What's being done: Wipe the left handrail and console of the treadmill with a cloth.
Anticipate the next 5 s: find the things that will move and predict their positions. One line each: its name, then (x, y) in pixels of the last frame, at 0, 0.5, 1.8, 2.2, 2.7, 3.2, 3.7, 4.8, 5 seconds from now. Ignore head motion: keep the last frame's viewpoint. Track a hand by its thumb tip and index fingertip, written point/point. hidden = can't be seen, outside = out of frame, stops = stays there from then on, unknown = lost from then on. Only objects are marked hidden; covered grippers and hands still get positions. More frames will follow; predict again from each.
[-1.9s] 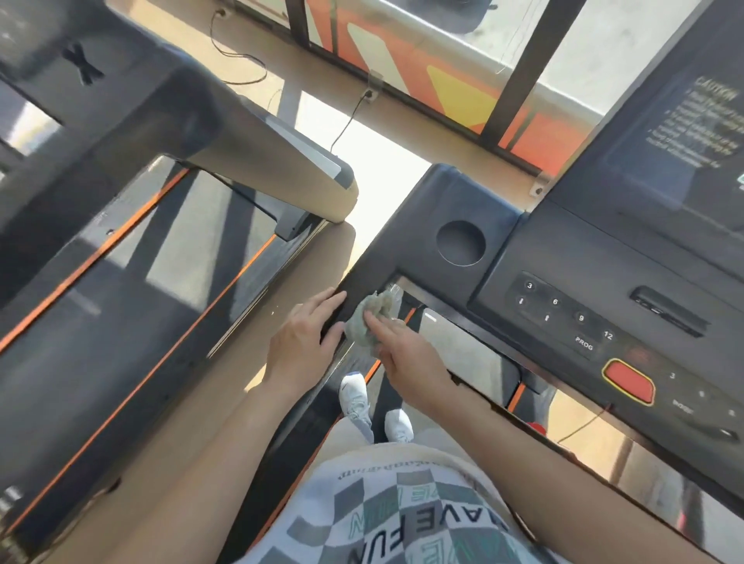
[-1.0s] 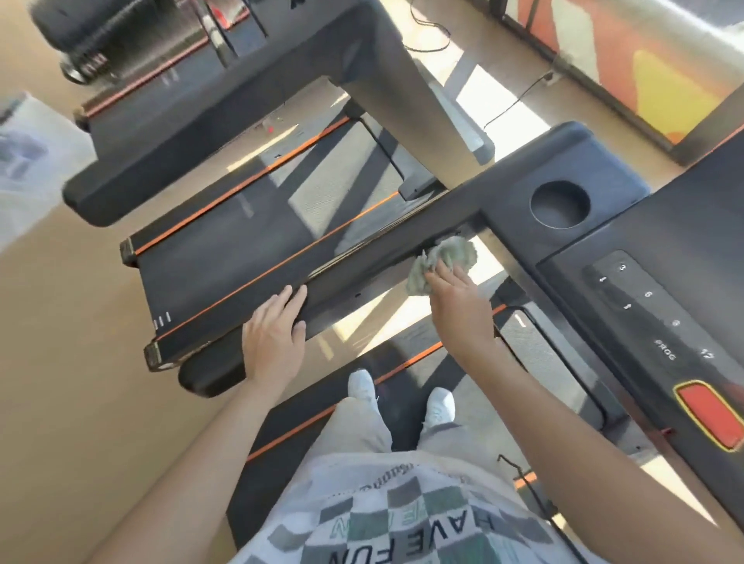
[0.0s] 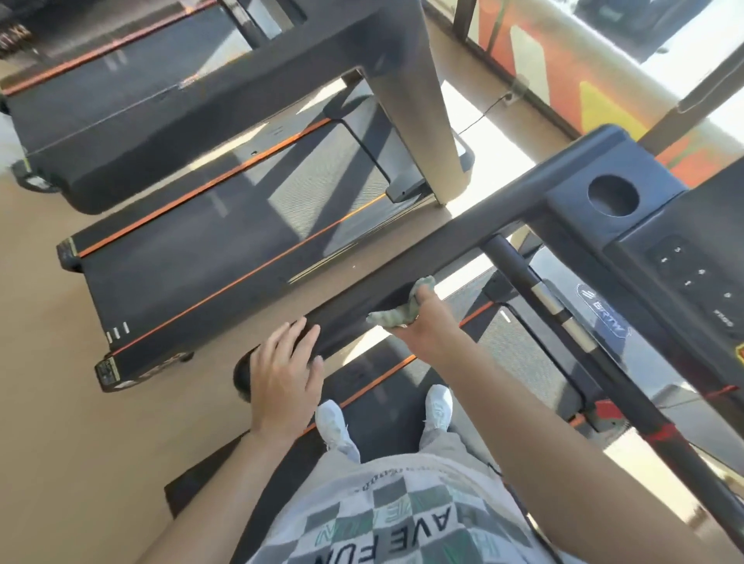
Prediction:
green cleaning cloth: (403, 309) (394, 318) (431, 291) (403, 309) (455, 275) (384, 328) (309, 384) (397, 317) (432, 294)
left hand: (315, 355)/(314, 329) (387, 333)/(386, 333) (408, 303)/(415, 304) (380, 321)/(384, 325) (435, 287)/(441, 287) (361, 335)/(365, 339) (278, 384)/(284, 380) (341, 351)/(362, 335) (376, 327)/(398, 307)
right hand: (411, 294)/(410, 294) (402, 307)/(390, 315) (443, 277)/(435, 278) (424, 285)/(417, 290) unknown

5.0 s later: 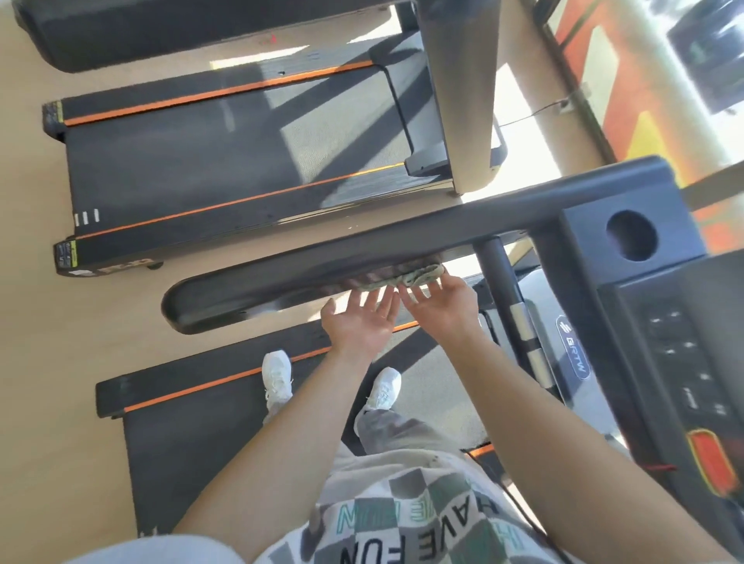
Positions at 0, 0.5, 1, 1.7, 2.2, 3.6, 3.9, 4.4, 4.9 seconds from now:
green cleaning cloth: (407, 279) (414, 275) (302, 311) (177, 332) (219, 289) (203, 273) (205, 274) (183, 285) (219, 269)
left hand: (337, 296)/(367, 282) (344, 287)/(371, 274) (233, 335)/(269, 314) (156, 340)/(158, 318) (200, 297)/(192, 290) (219, 298)/(217, 279) (211, 298)/(212, 278) (169, 288)/(185, 280) (208, 270)/(228, 268)
right hand: (429, 281)/(427, 265) (422, 280)/(422, 266) (325, 310)/(320, 294) (209, 332)/(197, 332) (252, 269)/(250, 242) (279, 298)/(280, 263) (279, 298)/(278, 261) (273, 300)/(270, 264) (276, 296)/(283, 259)

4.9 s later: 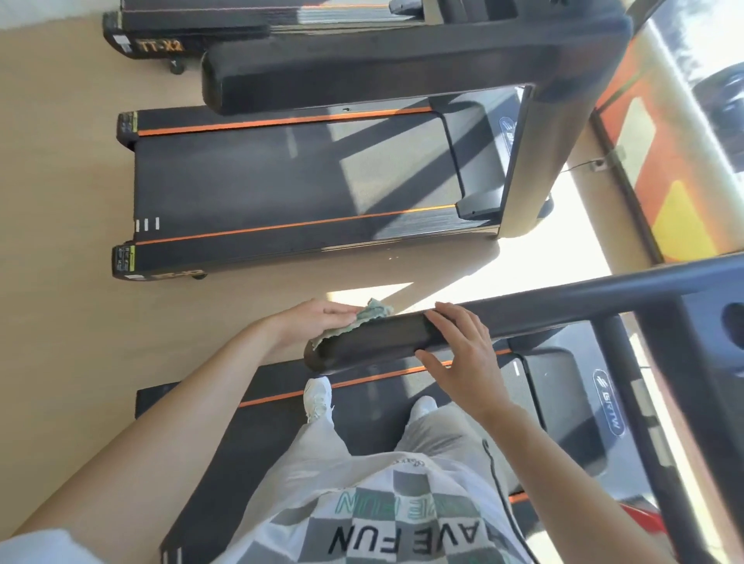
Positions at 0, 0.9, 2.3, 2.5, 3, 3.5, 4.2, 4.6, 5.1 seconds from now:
green cleaning cloth: (362, 316) (528, 286) (650, 259) (663, 258) (658, 254) (682, 259) (636, 265) (556, 281) (425, 306)
left hand: (354, 318)/(367, 315) (518, 290)/(523, 285) (645, 273)/(656, 265) (658, 271)/(668, 264) (648, 270)/(656, 236) (682, 269)/(683, 260) (626, 281)/(636, 273) (553, 296)/(559, 285) (427, 321)/(426, 310)
right hand: (421, 350)/(430, 316) (552, 310)/(570, 297) (612, 303)/(644, 290) (614, 303)/(645, 290) (615, 301)/(644, 289) (620, 302)/(646, 290) (615, 303)/(645, 290) (621, 304)/(646, 290) (459, 318)/(465, 302)

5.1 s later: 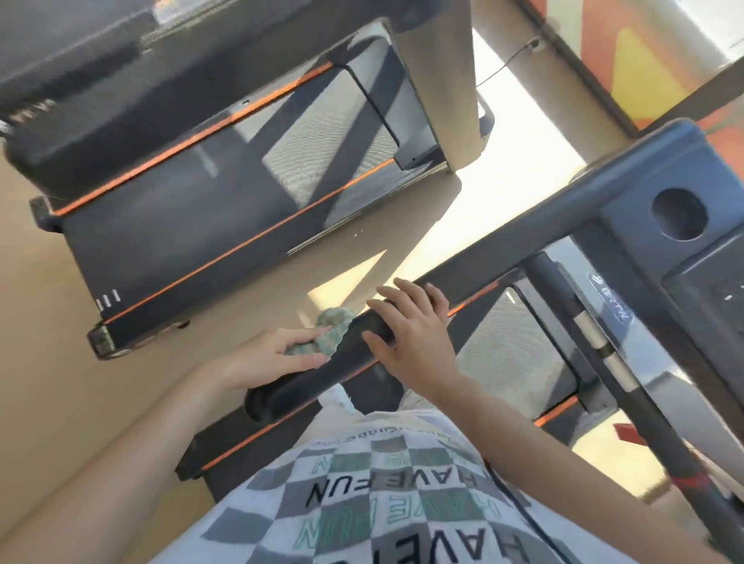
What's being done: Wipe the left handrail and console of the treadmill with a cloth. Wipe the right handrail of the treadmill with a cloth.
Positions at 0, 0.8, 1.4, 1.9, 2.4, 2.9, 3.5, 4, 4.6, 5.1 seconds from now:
green cleaning cloth: (328, 331) (246, 413) (271, 408) (243, 435) (38, 419) outside (26, 140) (35, 128) (110, 81) (78, 102)
left hand: (327, 353)/(337, 329) (269, 426)/(246, 397) (267, 431)/(246, 405) (244, 430)/(244, 428) (35, 449)/(15, 411) outside (20, 101)/(35, 97) (53, 109)/(63, 105) (144, 60)/(136, 57) (105, 84)/(95, 89)
right hand: (369, 328)/(373, 307) (273, 402)/(258, 377) (302, 378)/(301, 383) (251, 416)/(254, 418) (26, 373)/(33, 381) outside (52, 140)/(60, 125) (43, 133)/(79, 131) (112, 80)/(150, 92) (71, 100)/(113, 116)

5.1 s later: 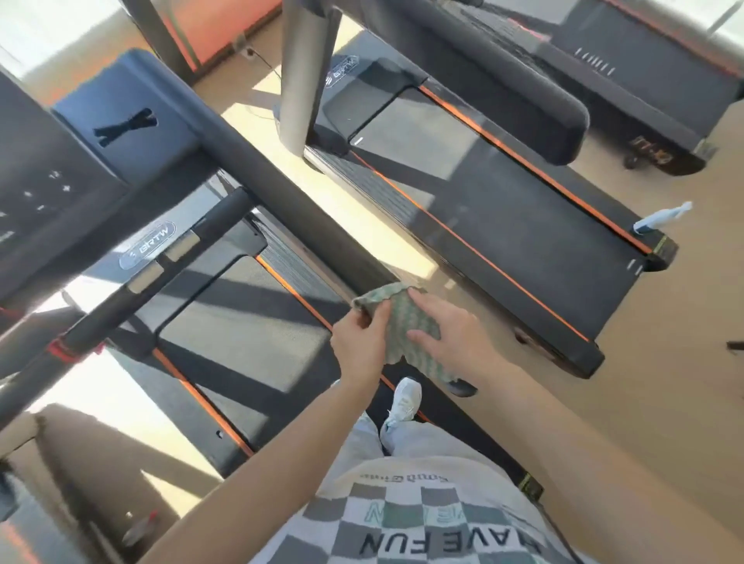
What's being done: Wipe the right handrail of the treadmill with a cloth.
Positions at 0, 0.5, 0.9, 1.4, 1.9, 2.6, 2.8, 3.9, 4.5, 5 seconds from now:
green cleaning cloth: (407, 326) (445, 364) (402, 317) (356, 265) (321, 242) (211, 146) (197, 127) (129, 90) (146, 139) (143, 114)
left hand: (384, 301)/(386, 319) (426, 351)/(425, 365) (378, 284)/(366, 301) (338, 233)/(326, 214) (332, 236)/(339, 221) (224, 126)/(229, 106) (202, 105)/(203, 83) (126, 88)/(103, 56) (165, 182)/(131, 136) (141, 114)/(113, 83)
right hand: (408, 331)/(411, 284) (459, 375)/(461, 338) (413, 325)/(420, 287) (375, 297)/(389, 255) (339, 254)/(354, 226) (222, 156)/(239, 129) (200, 134)/(214, 106) (133, 98)/(134, 62) (155, 173)/(175, 143) (151, 118)/(156, 85)

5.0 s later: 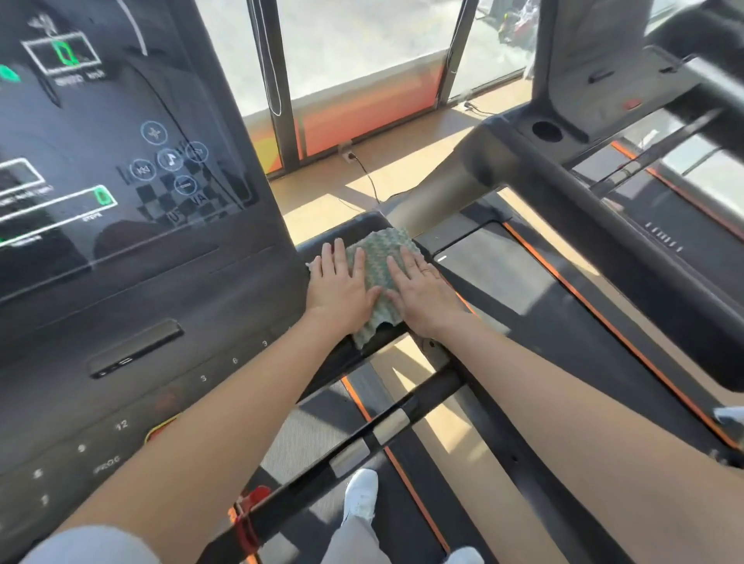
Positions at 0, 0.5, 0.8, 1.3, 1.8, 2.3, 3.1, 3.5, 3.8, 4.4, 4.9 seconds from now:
green cleaning cloth: (377, 277) (390, 271) (426, 317) (482, 407) (567, 486) (617, 563) outside outside outside (660, 560) (599, 480)
left hand: (379, 280)/(355, 243) (412, 258)/(406, 226) (442, 318)/(448, 280) (494, 413)/(510, 366) (555, 502)/(576, 467) outside/(632, 546) outside outside outside (651, 559)/(644, 552) (582, 475)/(586, 471)
right hand: (387, 286)/(393, 253) (411, 282)/(420, 257) (445, 346)/(462, 306) (497, 442)/(528, 401) (568, 532)/(606, 493) outside outside outside outside outside (625, 531)/(605, 500)

